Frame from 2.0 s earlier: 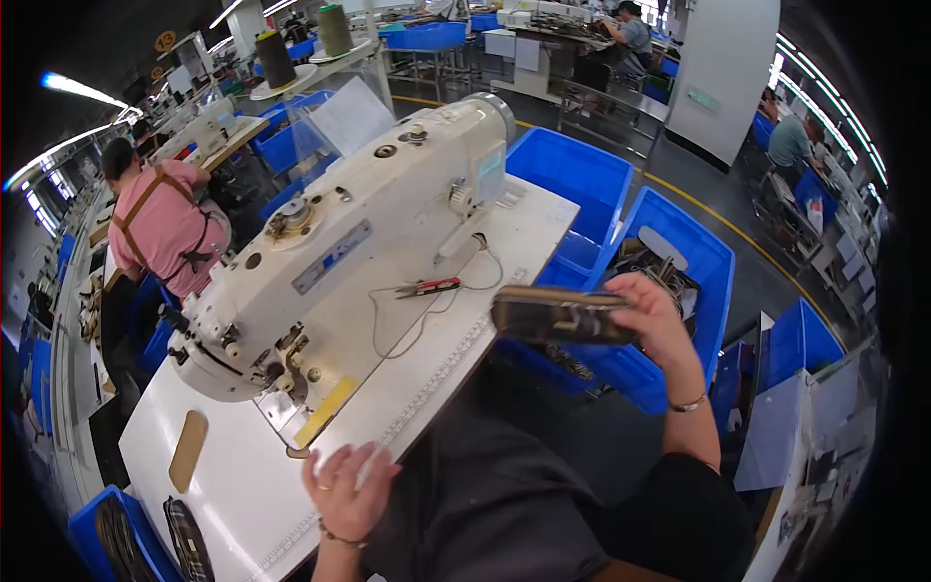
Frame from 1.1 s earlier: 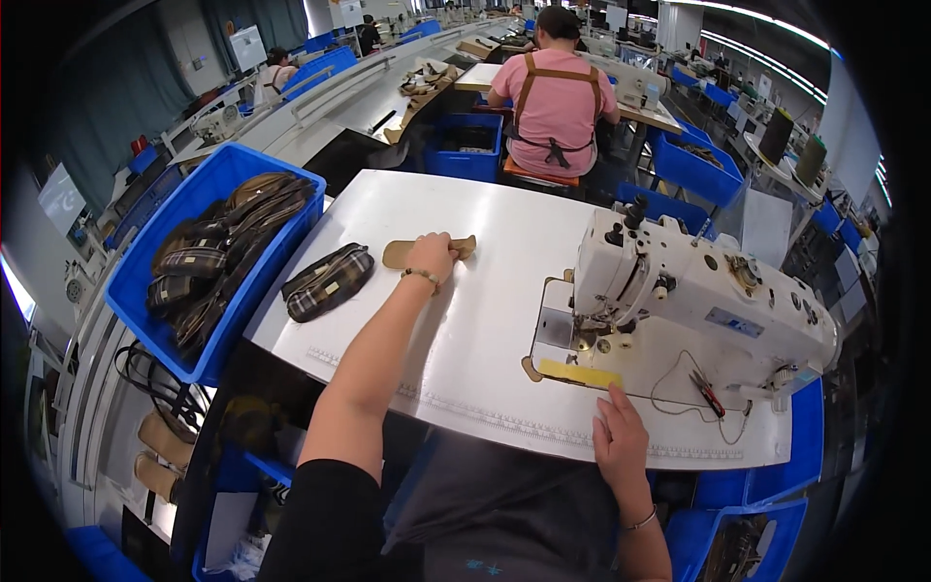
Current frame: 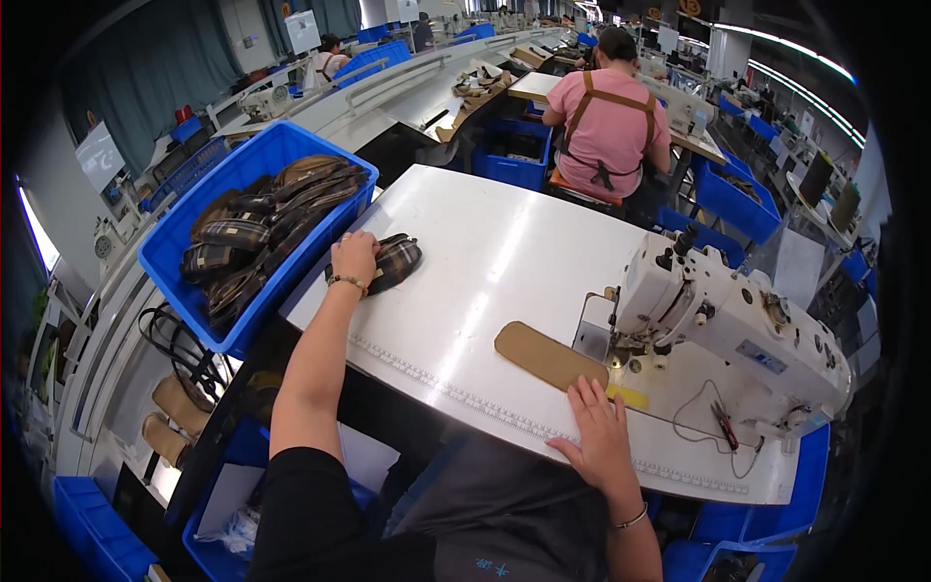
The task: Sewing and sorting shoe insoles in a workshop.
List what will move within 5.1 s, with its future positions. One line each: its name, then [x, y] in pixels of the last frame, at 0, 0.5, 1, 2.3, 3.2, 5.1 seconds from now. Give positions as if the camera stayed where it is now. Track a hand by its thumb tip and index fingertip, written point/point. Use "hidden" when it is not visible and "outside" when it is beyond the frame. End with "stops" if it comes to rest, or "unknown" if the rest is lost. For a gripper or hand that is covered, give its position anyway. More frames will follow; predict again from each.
tan oval insole piece: [551, 358] [551, 358] [551, 358] [551, 358] [551, 358] [534, 338]
dark plaid fabric piece: [380, 263] [454, 314] [533, 456] [539, 467] [542, 469] [540, 352]
left hand: [375, 248]/[374, 246] [431, 285]/[430, 290] [531, 422]/[520, 443] [541, 454]/[551, 447] [544, 478]/[547, 475] [592, 355]/[587, 354]
right hand: [548, 442]/[576, 392] [546, 445]/[571, 395] [531, 463]/[530, 439] [569, 443]/[558, 460] [572, 454]/[564, 472] [563, 421]/[569, 393]

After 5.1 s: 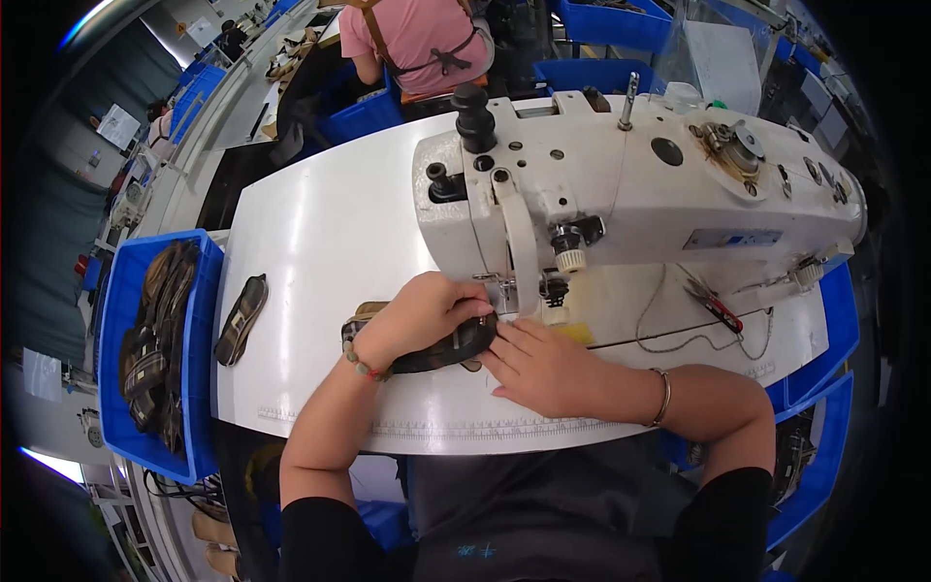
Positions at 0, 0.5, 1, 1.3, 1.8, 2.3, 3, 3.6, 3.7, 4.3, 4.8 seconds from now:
tan oval insole piece: [415, 319] [415, 318] [413, 317] [414, 317] [416, 315] [418, 314] [431, 287] stops
dark plaid fabric piece: [422, 339] [421, 338] [422, 342] [422, 344] [423, 340] [423, 337] [436, 309] stops
left hand: [489, 307]/[486, 305] [487, 302]/[488, 295] [488, 309]/[487, 303] [481, 310]/[483, 304] [485, 309]/[484, 303] [487, 311]/[485, 297] [505, 265]/[506, 227] [494, 265]/[500, 240] [478, 274]/[483, 250] [488, 301]/[487, 286] [500, 297]/[495, 272]
right hand: [497, 393]/[488, 359] [513, 344]/[507, 336] [518, 354]/[504, 336] [516, 361]/[505, 344] [519, 363]/[510, 346] [523, 369]/[501, 343] [537, 338]/[514, 311] [533, 326]/[511, 307] [529, 333]/[512, 312] [520, 310]/[519, 306] [520, 308]/[527, 310]

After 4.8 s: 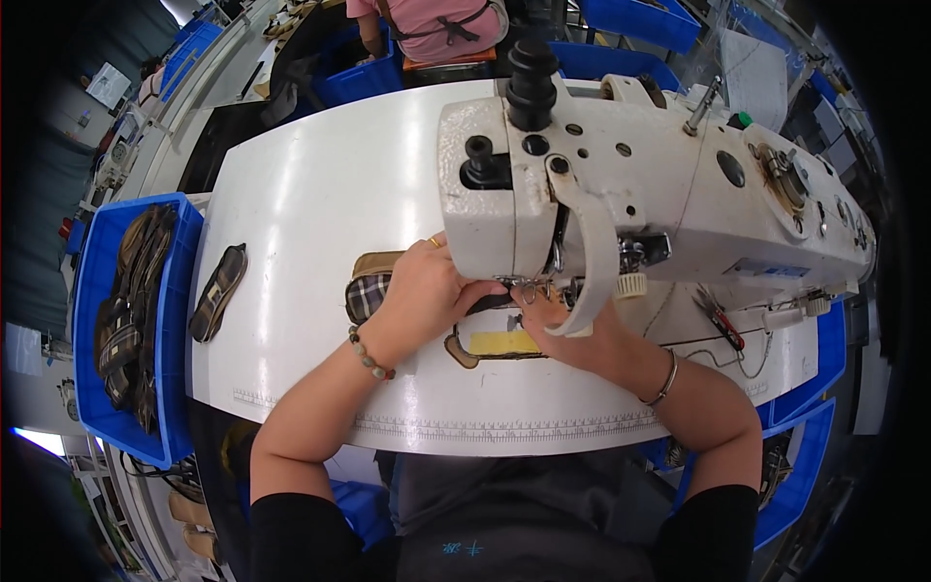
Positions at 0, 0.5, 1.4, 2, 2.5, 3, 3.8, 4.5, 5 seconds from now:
tan oval insole piece: [425, 269] [423, 270] [425, 295] [421, 316] [437, 354] [441, 362] [462, 377] hidden hidden
dark plaid fabric piece: [429, 294] [427, 294] [437, 310] [432, 330] [464, 362] [463, 370] [473, 380] [485, 361] [490, 360]
left hand: [504, 289]/[500, 261] [498, 292]/[496, 266] [485, 286]/[494, 254] [488, 276]/[498, 244] [492, 288]/[492, 251] [484, 282]/[471, 256] [484, 319]/[501, 301] [482, 338]/[509, 314] [478, 370]/[505, 350]
right hand: [522, 302]/[529, 304] [529, 315]/[521, 304] [528, 346]/[532, 341] [528, 343]/[528, 336] [529, 353]/[537, 352] [507, 396]/[501, 378] [517, 387]/[522, 371] [524, 388]/[527, 363] [515, 421]/[532, 413]

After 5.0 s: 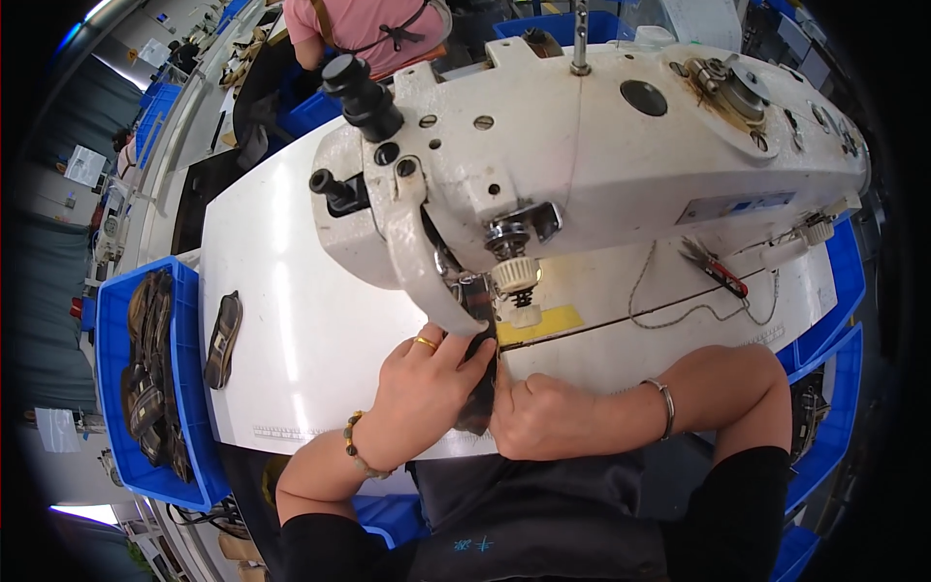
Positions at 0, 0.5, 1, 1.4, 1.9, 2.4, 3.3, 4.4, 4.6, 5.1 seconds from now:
dark plaid fabric piece: [474, 358] [471, 332] [473, 313] [465, 313] [458, 297] [466, 301] [462, 289] [454, 287] stops
left hand: [463, 371]/[487, 346] [459, 331]/[483, 308] [453, 385]/[478, 327] [465, 375]/[488, 339] [462, 344]/[487, 307] [451, 318]/[461, 296] [454, 302]/[460, 297] [426, 306]/[403, 275] [432, 304]/[411, 271] [456, 319]/[439, 291]
right hand: [513, 414]/[528, 404] [504, 381]/[511, 362] [509, 381]/[516, 364] [518, 396]/[512, 372] [512, 372]/[508, 348] [505, 317]/[500, 308] [502, 304]/[506, 310] [493, 308]/[501, 294] [490, 302]/[495, 295] [493, 301]/[493, 294]

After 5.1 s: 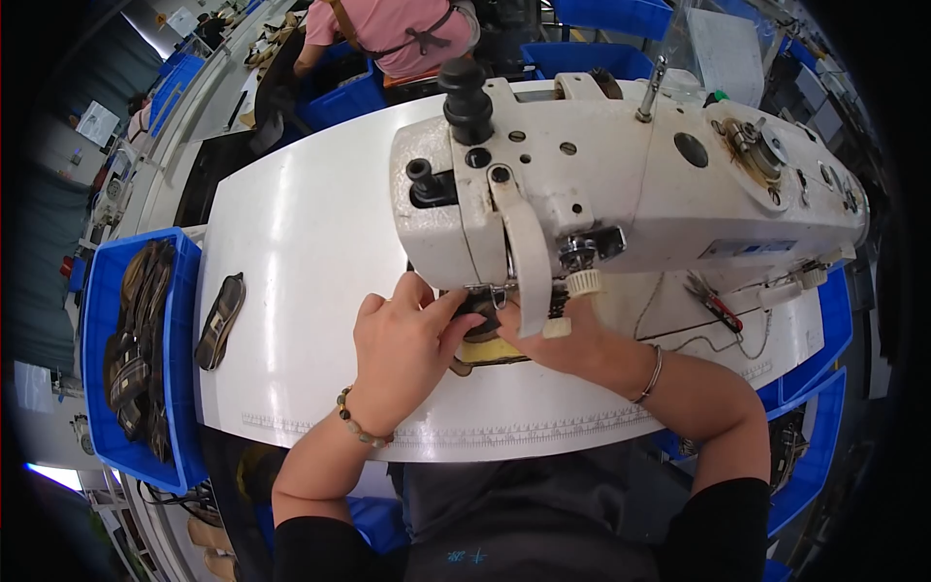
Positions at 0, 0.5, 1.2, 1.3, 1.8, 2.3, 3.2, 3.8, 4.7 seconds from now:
left hand: [471, 326]/[458, 298] [487, 325]/[491, 300] [479, 332]/[486, 308] [476, 333]/[484, 308] [484, 331]/[487, 308] [481, 312]/[481, 287] stops
right hand: [506, 313]/[507, 307] [509, 320]/[510, 313] [516, 370]/[493, 330] [518, 369]/[494, 331] [518, 368]/[497, 331] [518, 341]/[496, 310] [512, 321]/[529, 324] [515, 330]/[505, 315] [515, 336]/[497, 310]

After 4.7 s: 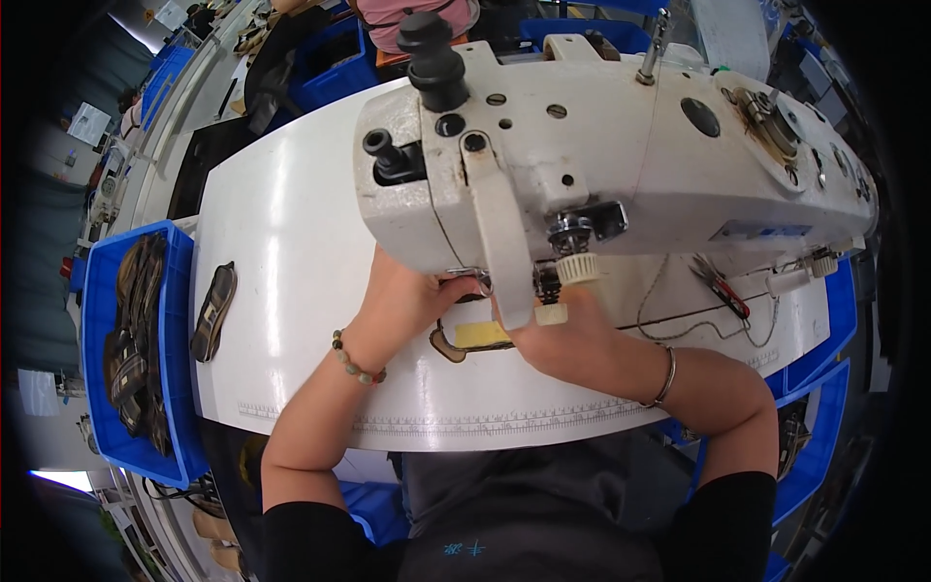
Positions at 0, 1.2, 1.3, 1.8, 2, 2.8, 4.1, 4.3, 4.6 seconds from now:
dark plaid fabric piece: [464, 288] [402, 266] [404, 268] [407, 274] [409, 284] stops
left hand: [477, 293]/[475, 261] [468, 282]/[472, 244] [470, 283]/[472, 245] [478, 283]/[470, 240] [474, 289]/[461, 231] [469, 265]/[470, 236] [474, 281]/[471, 253] [470, 319]/[477, 298] [471, 320]/[490, 298]
right hand: [513, 319]/[493, 293] [519, 328]/[497, 300] [521, 330]/[496, 301] [516, 329]/[504, 309] [519, 335]/[518, 325] [516, 332]/[493, 305] [516, 330]/[509, 316] [512, 333]/[497, 302] [516, 338]/[498, 304]

